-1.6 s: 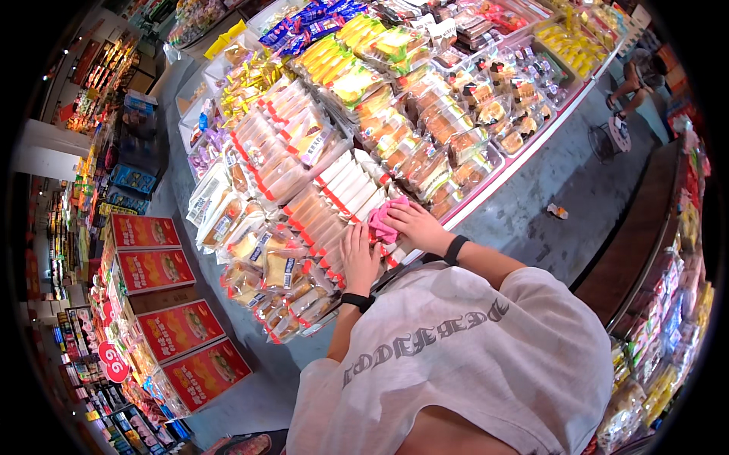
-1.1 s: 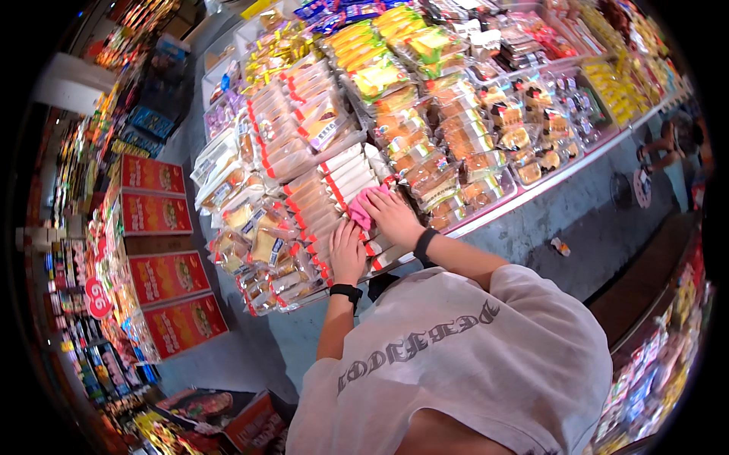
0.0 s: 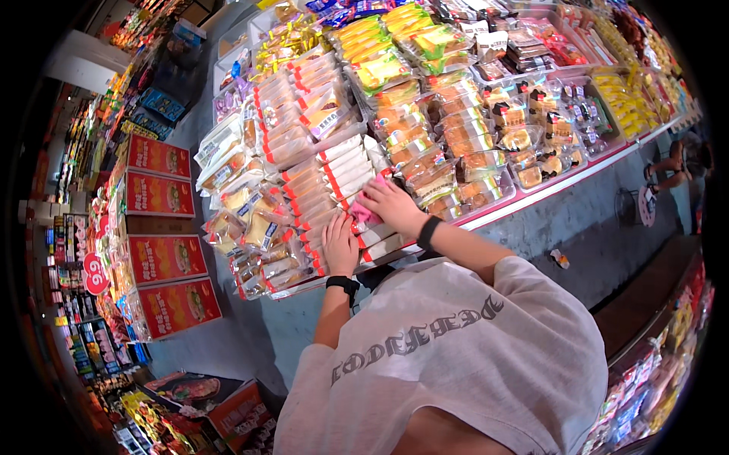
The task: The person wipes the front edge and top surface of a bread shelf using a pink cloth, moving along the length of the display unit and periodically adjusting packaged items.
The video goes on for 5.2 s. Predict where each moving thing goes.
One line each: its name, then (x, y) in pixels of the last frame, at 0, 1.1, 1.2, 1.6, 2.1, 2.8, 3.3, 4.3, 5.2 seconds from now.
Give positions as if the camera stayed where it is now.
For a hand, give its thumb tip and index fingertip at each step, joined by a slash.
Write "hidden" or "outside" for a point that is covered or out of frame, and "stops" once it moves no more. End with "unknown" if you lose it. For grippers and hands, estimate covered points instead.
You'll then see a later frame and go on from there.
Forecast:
pink cloth: (368, 202) (370, 215) (372, 220) (368, 211) (362, 200) (318, 228) (323, 232) (394, 222) (404, 206)
left hand: (350, 234)/(350, 218) (351, 234)/(350, 219) (351, 234)/(350, 220) (354, 232)/(351, 217) (362, 231)/(345, 211) (325, 256)/(305, 238) (335, 263)/(315, 244) (385, 242)/(373, 221) (405, 234)/(396, 202)
right hand: (373, 210)/(360, 197) (382, 222)/(371, 204) (386, 231)/(371, 213) (381, 217)/(364, 201) (373, 210)/(359, 190) (327, 248)/(316, 237) (334, 253)/(324, 245) (408, 231)/(391, 229) (409, 231)/(398, 219)

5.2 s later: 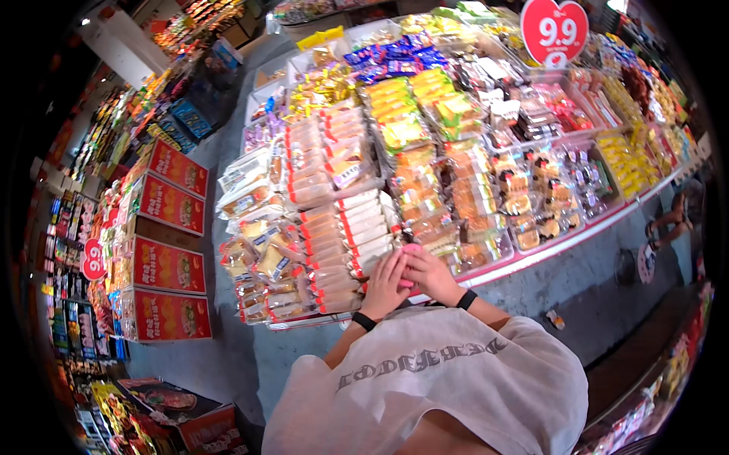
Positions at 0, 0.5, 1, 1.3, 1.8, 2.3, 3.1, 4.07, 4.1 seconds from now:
pink cloth: (409, 259) (441, 208) (404, 226) (393, 238) (411, 219) (412, 174) (371, 188) (356, 190) (353, 194)
left hand: (407, 285)/(402, 255) (387, 270)/(377, 249) (386, 268)/(377, 251) (385, 268)/(376, 257) (387, 268)/(378, 248) (388, 268)/(378, 249) stops
right hand: (411, 282)/(402, 271) (451, 225)/(447, 202) (411, 240)/(404, 222) (401, 251)/(389, 234) (423, 229)/(416, 208) (411, 190)/(410, 169) (386, 195)/(374, 180) (365, 193)/(352, 181) (366, 198)/(353, 186)

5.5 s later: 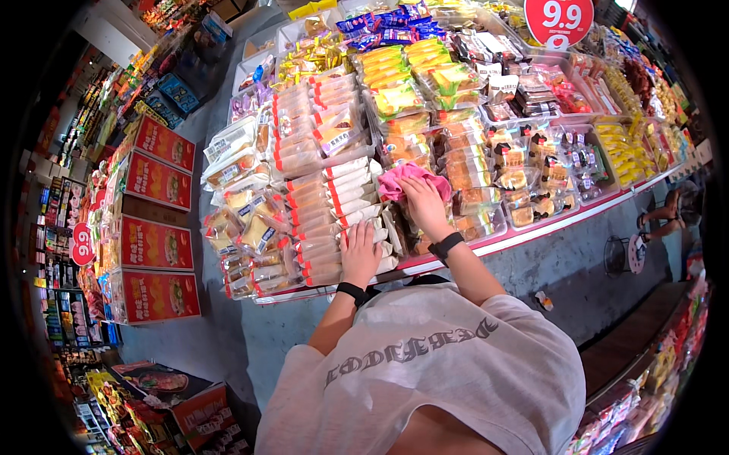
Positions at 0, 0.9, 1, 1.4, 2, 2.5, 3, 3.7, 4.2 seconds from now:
pink cloth: (406, 182) (410, 188) (410, 196) (417, 213) (416, 220) (387, 230) (366, 224) (344, 177) (367, 233)
right hand: (409, 196)/(398, 179) (418, 205)/(409, 185) (418, 210)/(407, 191) (428, 227)/(422, 211) (418, 228)/(419, 218) (393, 247)/(395, 226) (372, 237)/(370, 221) (356, 191)/(349, 178) (376, 236)/(369, 219)

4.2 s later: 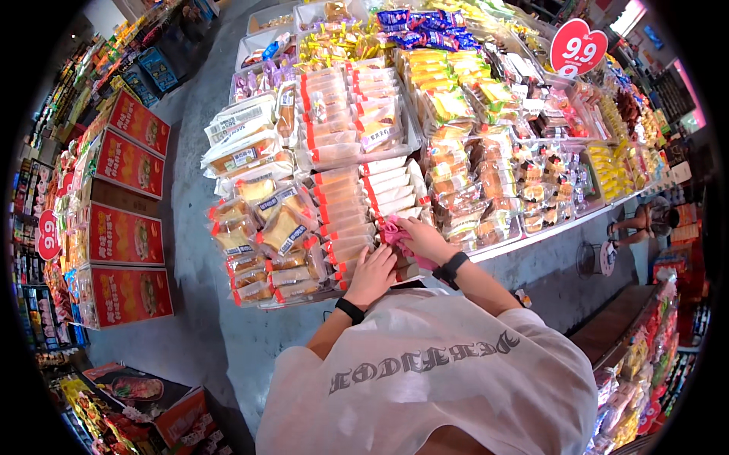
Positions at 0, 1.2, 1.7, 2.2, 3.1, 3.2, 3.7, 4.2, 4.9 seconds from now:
pink cloth: (395, 233) (340, 180) (393, 173) (330, 199) (334, 205) (334, 217) (386, 180) (376, 219) (376, 206)
right hand: (404, 236)/(397, 219) (343, 189)/(331, 179) (398, 179)/(392, 162) (343, 217)/(326, 203) (344, 220)/(334, 211) (344, 229)/(334, 223) (394, 192)/(388, 179) (388, 227)/(375, 212) (363, 221)/(346, 208)

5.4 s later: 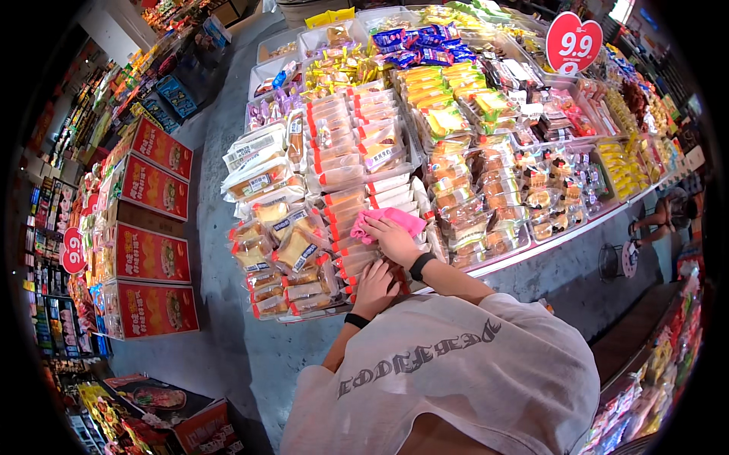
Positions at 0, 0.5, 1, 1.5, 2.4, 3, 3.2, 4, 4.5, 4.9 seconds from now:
pink cloth: (386, 224) (401, 218) (401, 223) (393, 232) (392, 230) (392, 238) (392, 237) (403, 221) (403, 233) (402, 254)
left hand: (398, 284)/(395, 268) (390, 262)/(385, 243) (380, 241)/(369, 221) (380, 242)/(370, 222) unknown
right hand: (379, 240)/(362, 225) (404, 235)/(396, 215) (402, 242)/(392, 224) (395, 242)/(392, 234) (399, 230)/(391, 216) (396, 248)/(391, 231) (396, 244)/(393, 226) (408, 232)/(406, 216) (411, 241)/(407, 226) (412, 271)/(410, 253)

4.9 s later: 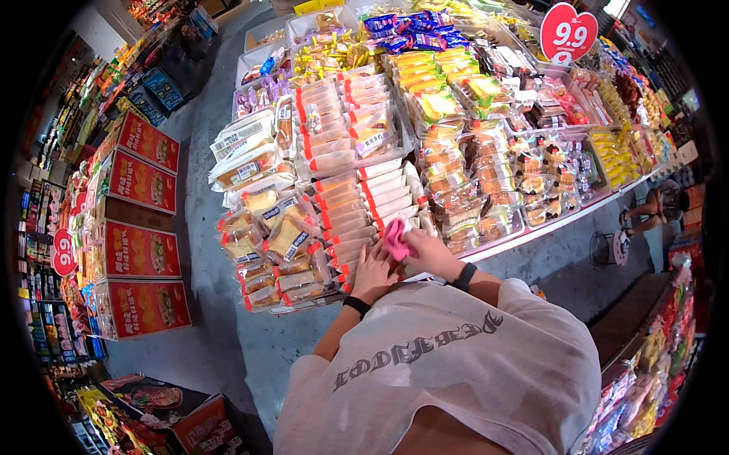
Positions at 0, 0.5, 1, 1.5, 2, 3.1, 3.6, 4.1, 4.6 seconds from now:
pink cloth: (395, 240) (396, 240) (413, 261) (409, 220) (382, 178) (366, 178) (390, 173) (373, 196) (387, 223)
right hand: (406, 258)/(403, 239) (404, 256)/(400, 236) (424, 268)/(419, 253) (413, 223)/(413, 211) (389, 176)/(388, 165) (378, 181)/(368, 160) (403, 169)/(399, 149) (382, 210)/(366, 200) (394, 237)/(384, 226)

